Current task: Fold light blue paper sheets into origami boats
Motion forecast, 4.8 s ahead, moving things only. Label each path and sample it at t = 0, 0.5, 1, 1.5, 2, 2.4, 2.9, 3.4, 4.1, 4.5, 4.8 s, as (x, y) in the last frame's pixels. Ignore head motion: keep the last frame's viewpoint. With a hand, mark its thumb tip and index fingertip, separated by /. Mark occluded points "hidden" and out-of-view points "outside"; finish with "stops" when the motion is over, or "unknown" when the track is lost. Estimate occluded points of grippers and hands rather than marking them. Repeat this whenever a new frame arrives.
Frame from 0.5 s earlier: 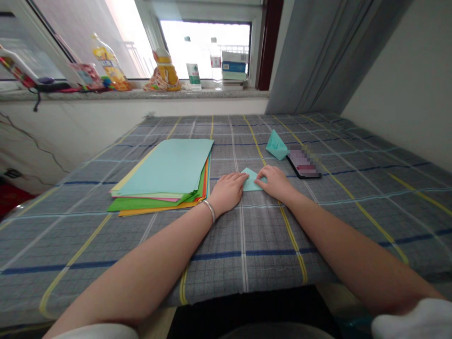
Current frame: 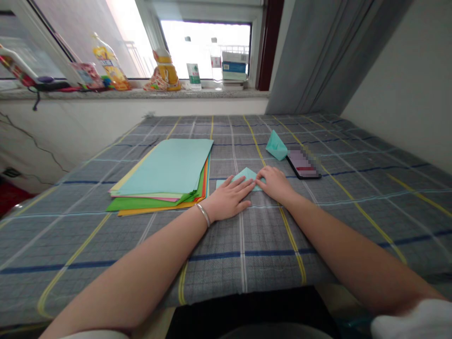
left hand: (250, 202)/(256, 185) (228, 191)/(228, 183) (222, 189)/(217, 189) (221, 189)/(226, 177) (225, 185)/(235, 178) (241, 188)/(246, 178) (244, 190)/(243, 175) (221, 191)/(225, 175) (249, 192)/(256, 179) (253, 201)/(260, 186) (253, 201)/(261, 188)
right hand: (256, 180)/(258, 181) (256, 178)/(259, 178) (255, 180)/(258, 180) (255, 182)/(258, 181) (256, 181)/(259, 180) (256, 181)/(259, 179) (257, 182)/(259, 180) (257, 182)/(260, 181) (257, 181)/(259, 180) (264, 182)/(264, 177) (268, 185)/(267, 176)

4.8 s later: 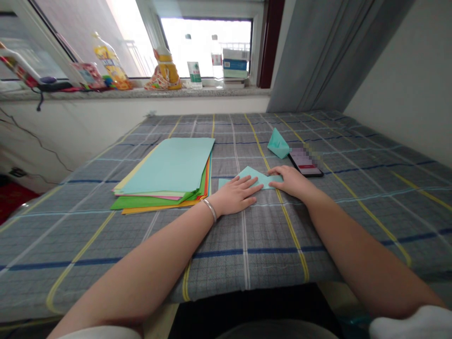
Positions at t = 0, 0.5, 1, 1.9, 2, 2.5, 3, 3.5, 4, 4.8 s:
light blue folded paper sheet: (254, 176) (254, 176) (254, 177) (253, 178) (251, 179) (249, 180) (249, 181) (249, 179) (250, 176) (257, 186)
left hand: (255, 199)/(262, 187) (256, 198)/(264, 188) (255, 198)/(262, 189) (247, 197)/(250, 193) (242, 196)/(245, 194) (222, 194)/(220, 198) (218, 193)/(216, 198) (231, 184)/(229, 179) (235, 189)/(230, 178) (243, 195)/(243, 185)
right hand: (270, 184)/(268, 175) (273, 186)/(266, 190) (286, 186)/(283, 188) (259, 185)/(263, 183) (259, 186)/(265, 184) (260, 188)/(273, 185) (276, 187)/(284, 185) (278, 175)/(277, 177) (272, 183)/(273, 177) (277, 179)/(273, 163)

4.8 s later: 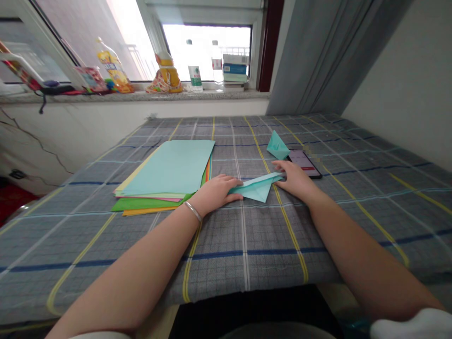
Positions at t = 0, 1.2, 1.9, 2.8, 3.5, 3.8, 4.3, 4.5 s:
light blue folded paper sheet: (257, 187) (246, 183) (260, 180) (261, 180) (264, 179) (265, 179) (258, 182) (255, 184)
left hand: (243, 196)/(243, 187) (235, 185)/(235, 178) (236, 196)/(241, 187) (236, 201)/(237, 193) (235, 202)/(237, 205) (235, 203)/(236, 206) (230, 204)/(229, 209) (228, 204)/(228, 209)
right hand: (276, 180)/(272, 164) (250, 205)/(247, 192) (239, 200)/(245, 201) (245, 201)/(241, 202) (247, 202)/(242, 205) (249, 202)/(245, 206) (256, 203)/(251, 207) (258, 203)/(254, 207)

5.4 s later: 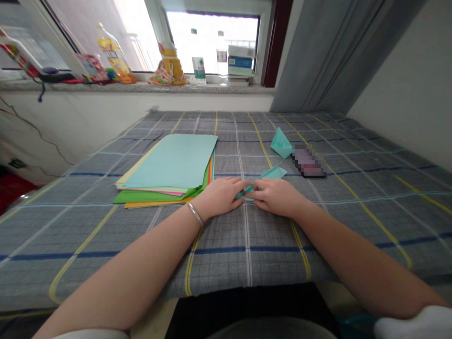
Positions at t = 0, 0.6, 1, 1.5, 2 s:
light blue folded paper sheet: (263, 178) (260, 183) (261, 186) (262, 187) (251, 168)
left hand: (244, 199)/(250, 186) (245, 199)/(250, 190) (245, 202)/(247, 197) (244, 197)/(241, 198) (233, 184)/(235, 172)
right hand: (255, 202)/(249, 198) (258, 202)/(260, 196) (260, 206)/(254, 190) (267, 200)/(259, 184) (274, 178)/(273, 156)

